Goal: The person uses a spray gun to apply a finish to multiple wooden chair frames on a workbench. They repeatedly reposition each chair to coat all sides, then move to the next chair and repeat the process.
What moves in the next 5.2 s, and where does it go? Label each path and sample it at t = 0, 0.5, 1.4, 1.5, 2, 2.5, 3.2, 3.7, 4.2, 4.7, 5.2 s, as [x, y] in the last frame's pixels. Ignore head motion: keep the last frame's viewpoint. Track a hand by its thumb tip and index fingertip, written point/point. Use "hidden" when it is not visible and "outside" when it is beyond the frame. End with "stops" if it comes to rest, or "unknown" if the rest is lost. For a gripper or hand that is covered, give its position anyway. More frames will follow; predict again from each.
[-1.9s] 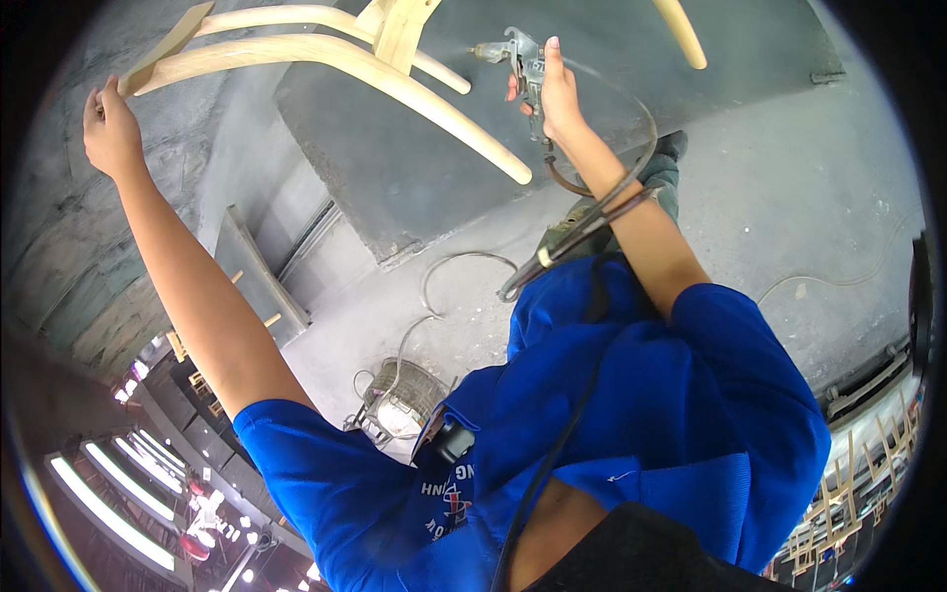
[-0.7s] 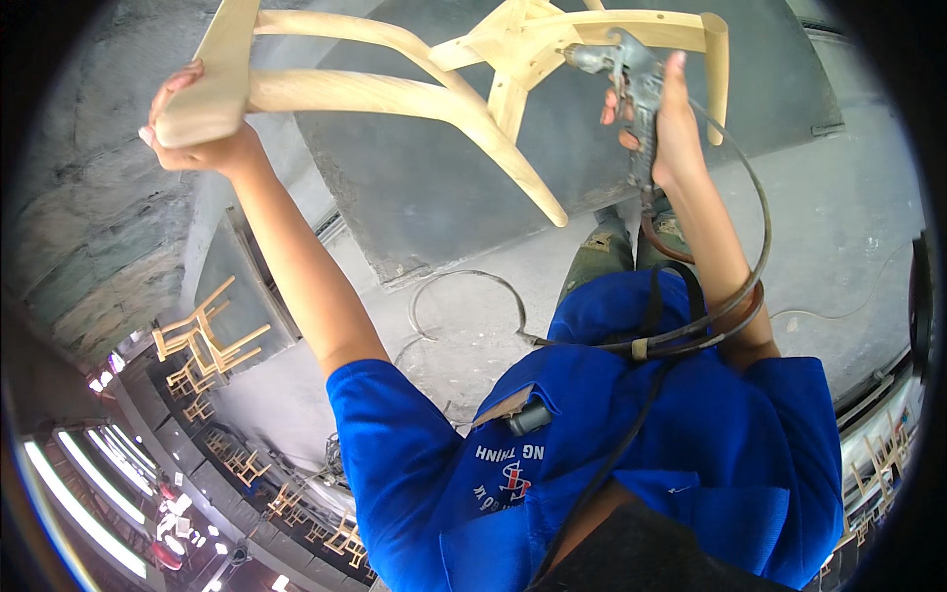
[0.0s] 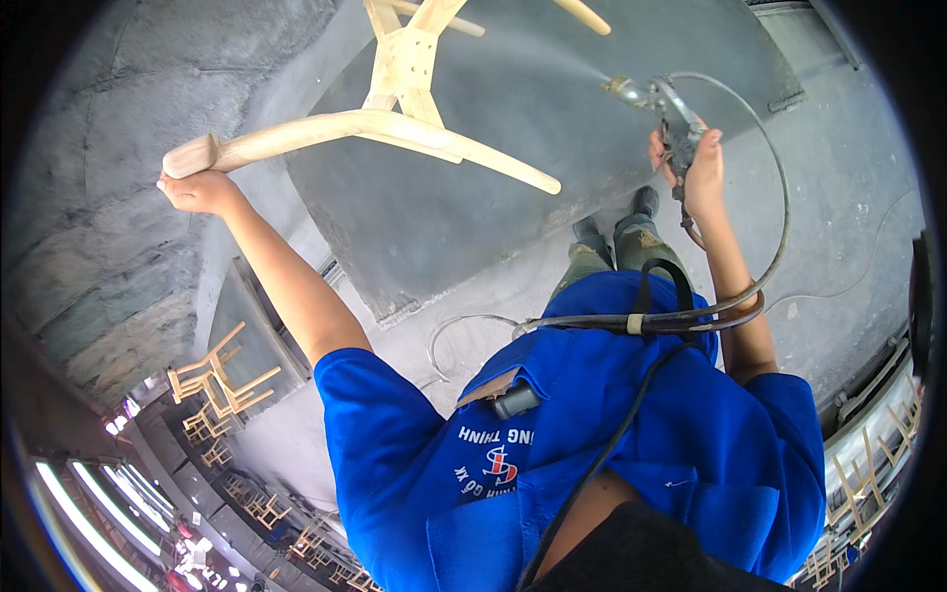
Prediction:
light wooden chair frame: [402, 81] [465, 32] [585, 16] [609, 13] [523, 1] outside [418, 23] [418, 1] outside outside outside
metal spray gun with hoses: [675, 121] [840, 134] [780, 145] [777, 121] [676, 15] [716, 140] [505, 75] [529, 83] [568, 66] [573, 28] [529, 14]
left hand: [158, 186]/[178, 153] [457, 26]/[409, 0] [444, 35]/outside outside unknown
right hand: [716, 127]/[656, 114] [889, 165]/[810, 111] [803, 139]/[761, 145] [800, 117]/[759, 124] [691, 3]/[664, 21] [720, 124]/[709, 149] [525, 52]/[498, 76] [562, 71]/[520, 82] [615, 64]/[550, 67] [593, 27]/[563, 39] [555, 13]/[530, 27]

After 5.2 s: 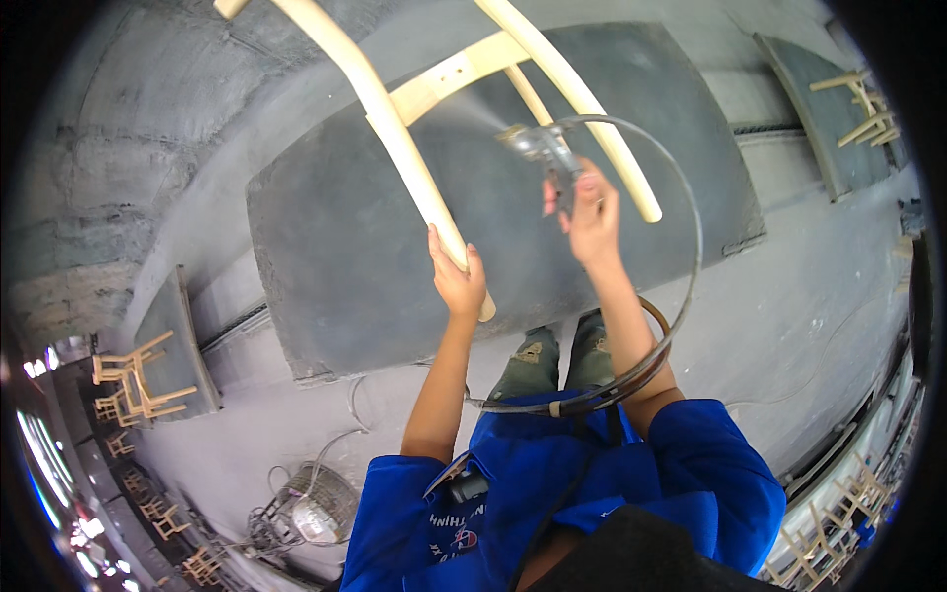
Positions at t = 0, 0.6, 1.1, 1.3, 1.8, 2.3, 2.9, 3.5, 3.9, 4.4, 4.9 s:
light wooden chair frame: [444, 81] [438, 105] [441, 120] [457, 117] [493, 156] [539, 139] [528, 132] stops
metal spray gun with hoses: [555, 155] [521, 31] [219, 133] hidden [815, 231] [814, 393] [704, 305] [678, 326] [580, 327] [605, 344] [619, 516]
left hand: [471, 246]/[427, 226] [492, 281]/[459, 260] [500, 296]/[463, 274] [504, 302]/[468, 280] [496, 292]/[462, 276] [509, 229]/[498, 229] [482, 432]/[475, 425] [471, 417]/[464, 433] [416, 425]/[409, 441] [416, 408]/[419, 421] [443, 404]/[447, 420]
right hand: [584, 169]/[548, 165] [575, 97]/[539, 39] [199, 163]/[274, 115] unknown

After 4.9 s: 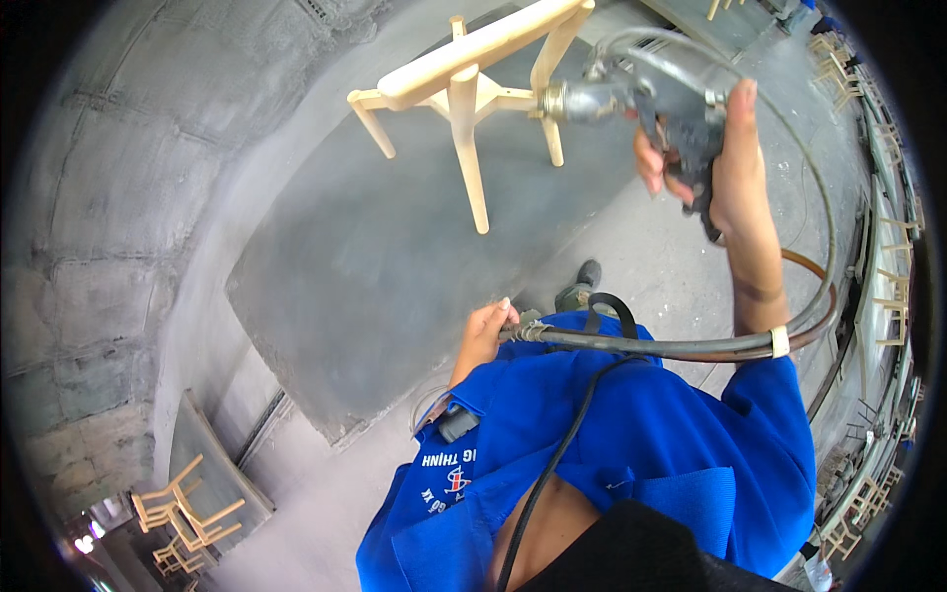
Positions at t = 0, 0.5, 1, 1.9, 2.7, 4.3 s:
light wooden chair frame: [466, 96] [466, 96] [466, 103] [514, 83] stops
metal spray gun with hoses: [673, 115] [808, 103] [704, 250] [733, 100] [665, 159] [654, 110]
left hand: [503, 300]/[513, 326] [533, 311]/[536, 325] [365, 116]/[360, 97] [609, 144]/[590, 128] [573, 277]/[560, 302] [620, 218]/[596, 243]
right hand: [749, 84]/[641, 117] [842, 104]/[785, 93] [730, 241]/[685, 246] [735, 123]/[740, 104] [664, 145]/[655, 161] [654, 103]/[643, 115]

